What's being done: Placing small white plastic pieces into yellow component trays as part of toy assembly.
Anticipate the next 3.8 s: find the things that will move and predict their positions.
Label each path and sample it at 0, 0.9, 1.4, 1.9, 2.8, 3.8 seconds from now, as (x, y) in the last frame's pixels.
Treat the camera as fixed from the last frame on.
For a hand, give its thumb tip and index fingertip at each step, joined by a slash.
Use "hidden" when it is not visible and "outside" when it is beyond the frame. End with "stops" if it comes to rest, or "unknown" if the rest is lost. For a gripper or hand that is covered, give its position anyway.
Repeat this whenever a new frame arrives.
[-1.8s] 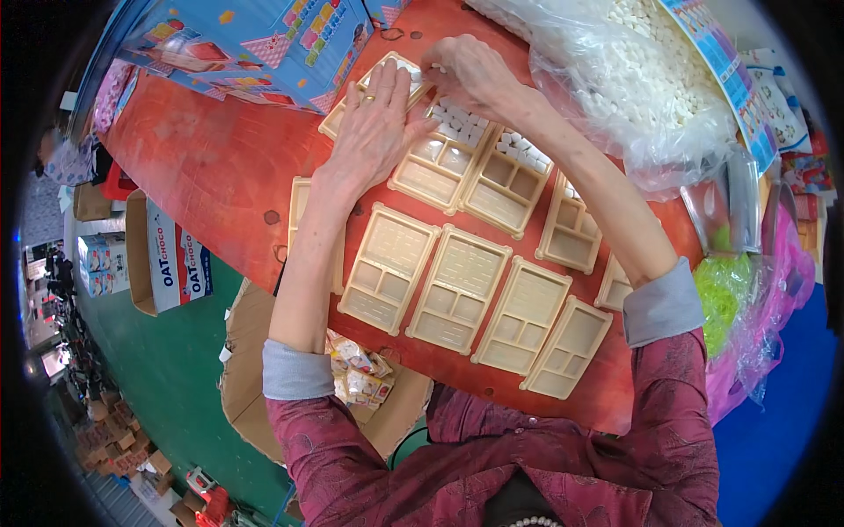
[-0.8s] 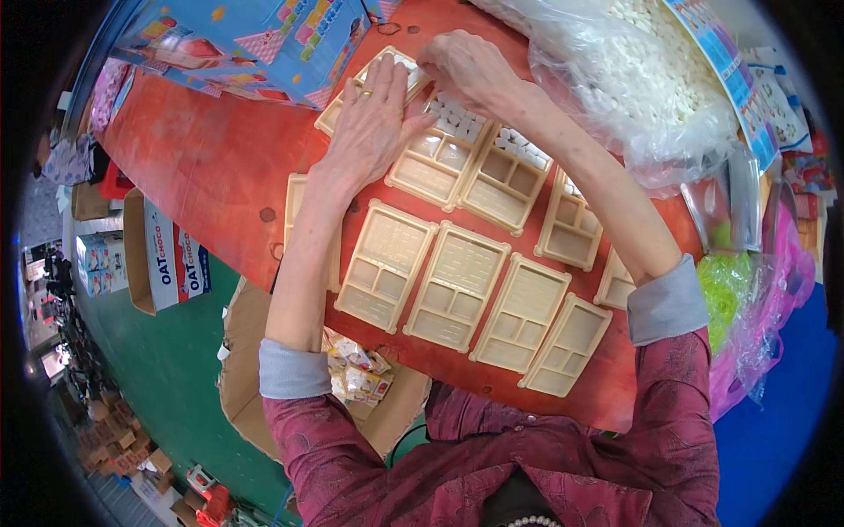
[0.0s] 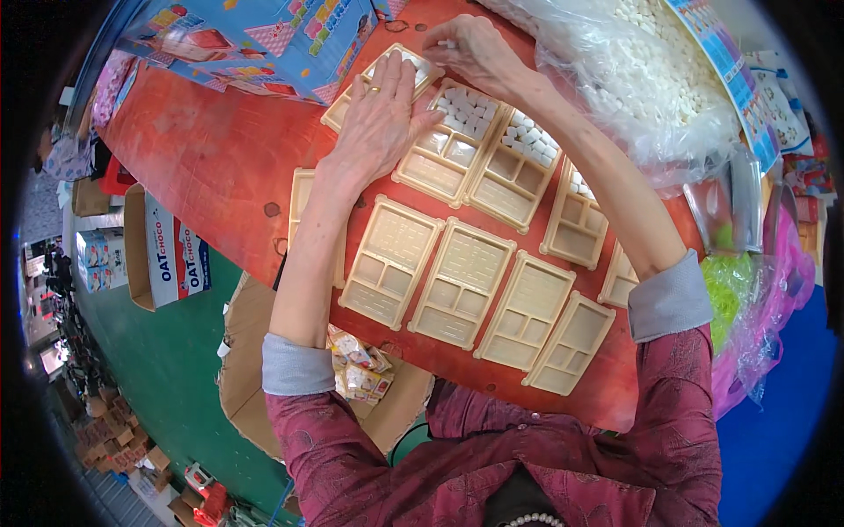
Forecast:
yellow compartment tray: (316, 227) (316, 227) (316, 227) (316, 227) (329, 210) (338, 211)
handful of white plastic pieces: (446, 49) (437, 50) (512, 54) (568, 96) (574, 141) hidden
right hand: (432, 59)/(427, 51) (429, 60)/(426, 52) (478, 59)/(482, 69) (525, 97)/(522, 107) (540, 129)/(534, 138) (382, 104)/(392, 97)

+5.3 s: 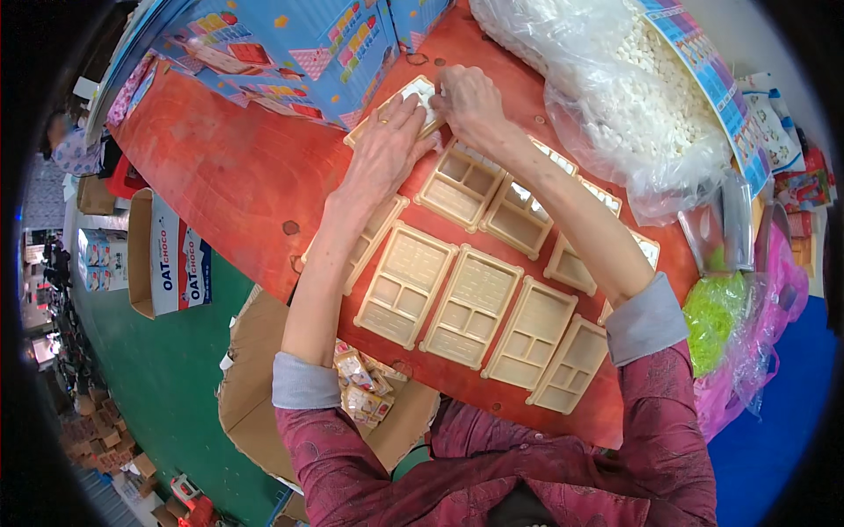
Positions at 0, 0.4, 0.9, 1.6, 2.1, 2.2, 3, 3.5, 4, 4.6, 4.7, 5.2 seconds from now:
yellow compartment tray: (357, 238) (357, 238) (357, 238) (357, 238) (357, 238) (357, 238) (357, 238) (347, 231) (348, 235) (356, 221) stops
handful of white plastic pieces: (439, 90) (456, 83) (452, 96) (472, 79) (500, 92) (501, 93) (502, 97) (350, 178) hidden hidden hidden (363, 194)
right hand: (433, 97)/(442, 91) (444, 87)/(445, 85) (445, 101)/(445, 98) (454, 89)/(455, 86) (473, 99)/(474, 106) (470, 99)/(470, 105) (472, 101)/(469, 108) (342, 194)/(343, 184) (349, 206)/(342, 198) (350, 218)/(315, 195) (361, 206)/(322, 176) (413, 165)/(409, 160)

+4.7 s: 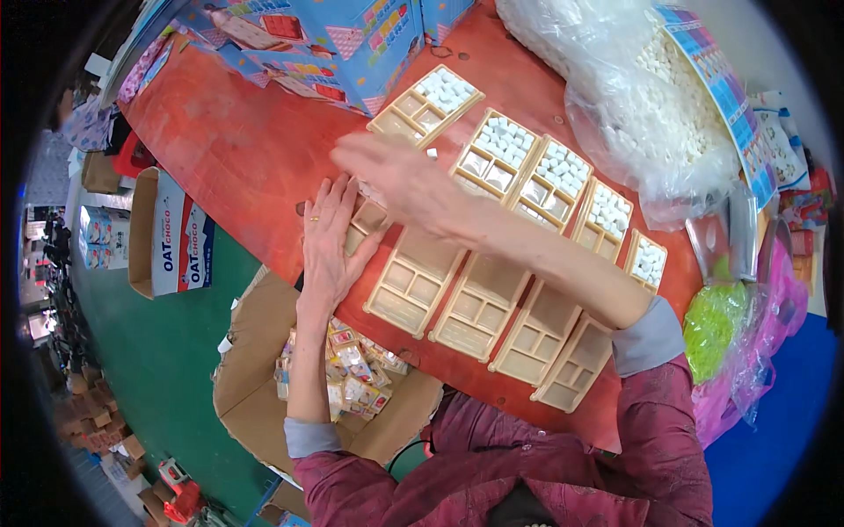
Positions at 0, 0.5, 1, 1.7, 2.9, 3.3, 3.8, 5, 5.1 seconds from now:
small white plastic piece: (431, 153) (421, 153) (431, 82) hidden hidden hidden hidden hidden hidden
right hand: (379, 189)/(344, 155) (433, 153)/(430, 147) (438, 77)/(438, 69) (433, 83)/(435, 77) (409, 121)/(410, 80) (393, 170)/(391, 166) (392, 177)/(389, 174) (438, 189)/(399, 160) (437, 189)/(397, 159)

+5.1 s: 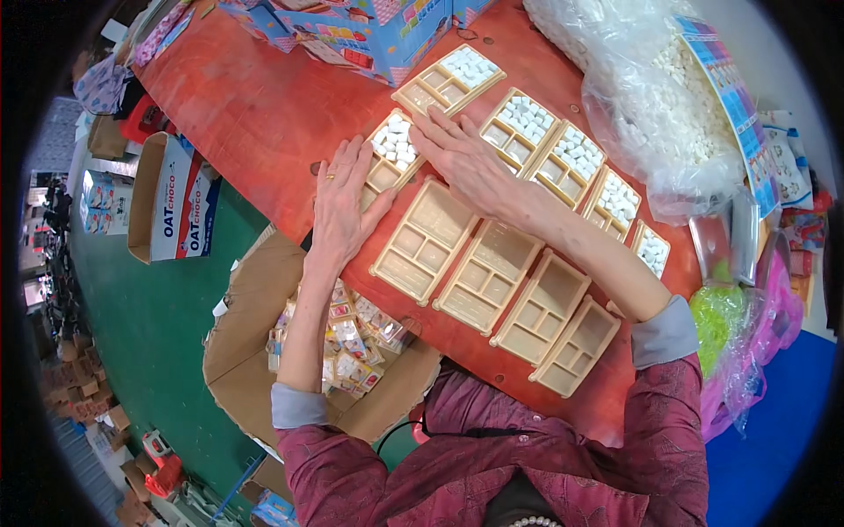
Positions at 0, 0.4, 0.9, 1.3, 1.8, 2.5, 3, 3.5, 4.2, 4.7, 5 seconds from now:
handful of white plastic pieces: hidden hidden hidden hidden hidden (704, 113) (693, 119) (689, 161) (618, 242) (613, 251) (612, 255)
right hand: (451, 164)/(415, 131) (383, 207)/(385, 149) (420, 143)/(414, 93) (688, 48)/(688, 36) (661, 76)/(665, 71) (707, 91)/(704, 93) (700, 105)/(685, 90) (695, 137)/(673, 127) (610, 208)/(588, 202) (605, 217)/(586, 213) (603, 220)/(587, 217)

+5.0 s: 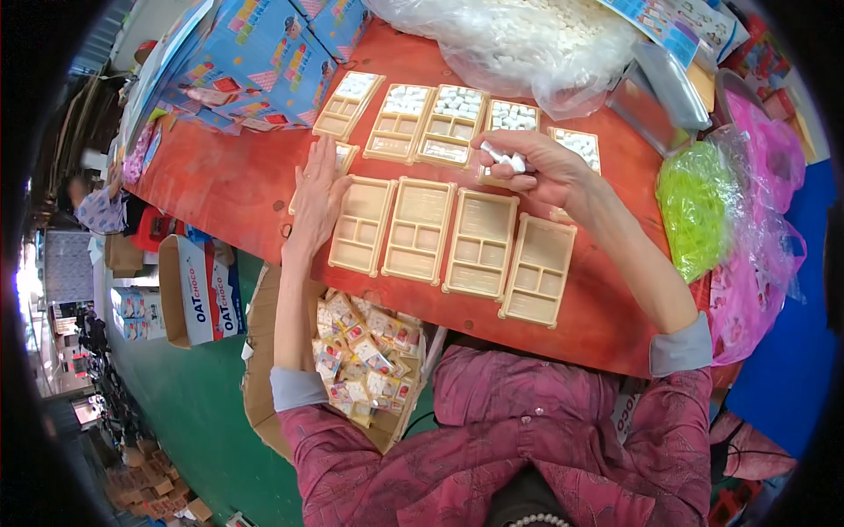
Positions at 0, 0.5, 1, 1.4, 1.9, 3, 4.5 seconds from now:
yellow compartment tray: (418, 231) (418, 231) (418, 231) (418, 231) (418, 231) (446, 234) (443, 228)
handful of white plastic pieces: (504, 158) (373, 162) (352, 197) (370, 200) stops
left hand: (351, 178)/(333, 142) (391, 247)/(351, 205) (390, 246)/(350, 209) (390, 246)/(354, 209) (391, 246)/(358, 209) (390, 244)/(360, 210) (347, 179)/(323, 155)
right hand: (485, 136)/(477, 143) (370, 172)/(369, 169) (361, 199)/(363, 192) (386, 183)/(389, 182) (393, 218)/(390, 204) (413, 204)/(402, 197) (320, 143)/(319, 133)

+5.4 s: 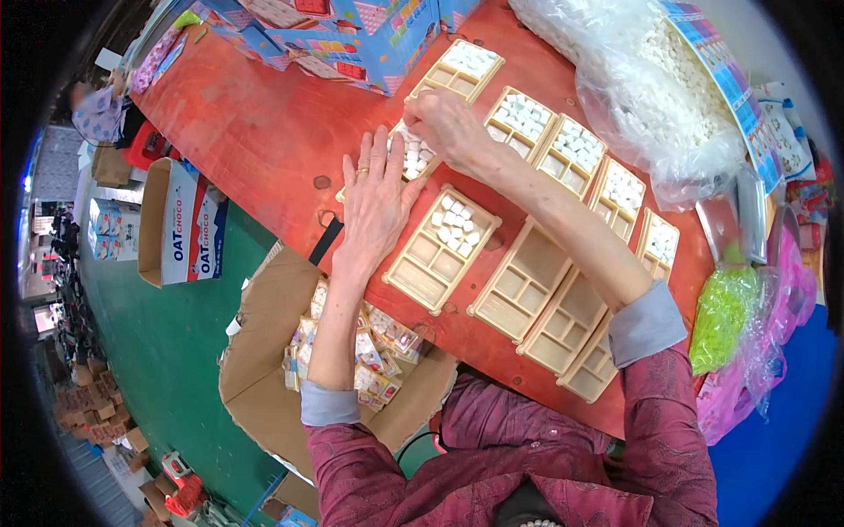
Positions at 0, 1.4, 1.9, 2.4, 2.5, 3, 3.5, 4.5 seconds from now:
handful of white plastic pieces: hidden hidden hidden hidden hidden hidden (656, 80) (673, 90)
right hand: (410, 123)/(418, 125) (675, 65)/(674, 62) (652, 66)/(646, 57) (651, 81)/(643, 71) (652, 86)/(647, 71) (654, 67)/(654, 80) (646, 83)/(653, 83) (670, 65)/(662, 65)

